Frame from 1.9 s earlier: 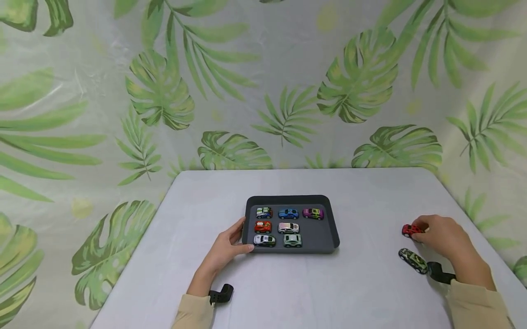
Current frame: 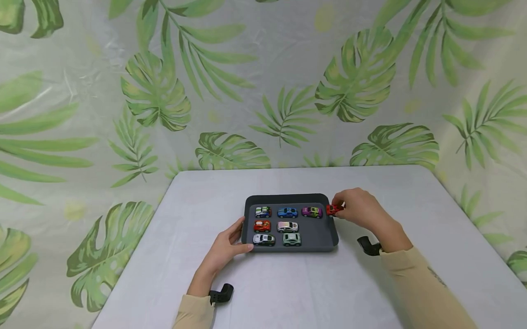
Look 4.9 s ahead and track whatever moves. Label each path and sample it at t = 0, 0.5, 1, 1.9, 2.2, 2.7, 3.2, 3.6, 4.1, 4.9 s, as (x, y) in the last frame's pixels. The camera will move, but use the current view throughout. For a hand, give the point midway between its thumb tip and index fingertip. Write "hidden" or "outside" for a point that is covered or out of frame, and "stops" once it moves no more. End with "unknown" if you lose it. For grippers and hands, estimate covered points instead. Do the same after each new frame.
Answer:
red toy car: (334, 209) (319, 217) (314, 225) stops
right hand: (337, 211) (323, 218) (320, 225) (320, 225) (325, 219) (342, 219) (355, 223) (368, 227) (388, 236) (407, 251)

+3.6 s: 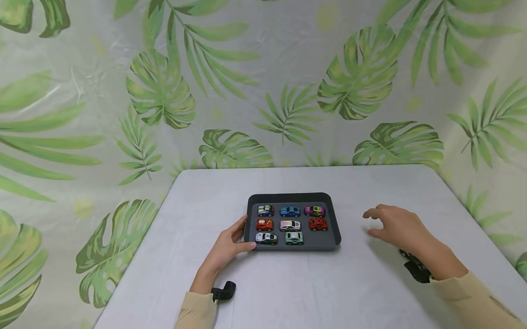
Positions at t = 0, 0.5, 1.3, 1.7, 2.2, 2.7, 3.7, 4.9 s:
green and black camouflage toy car: (410, 257) (410, 257) (414, 254) (413, 251) (408, 250) (398, 244) (367, 230) (320, 222)
right hand: (368, 226) (389, 234) (408, 250) (408, 253) (405, 251) (395, 246) (366, 231) (322, 224)

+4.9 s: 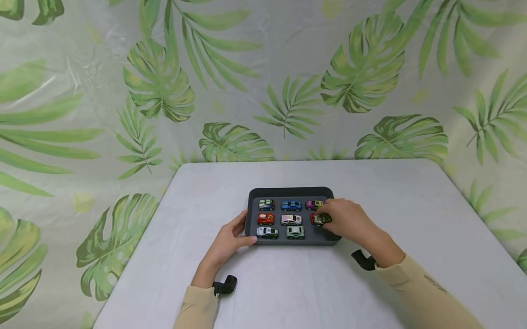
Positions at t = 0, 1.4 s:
green and black camouflage toy car: (322, 218) (318, 230)
right hand: (324, 220) (322, 231)

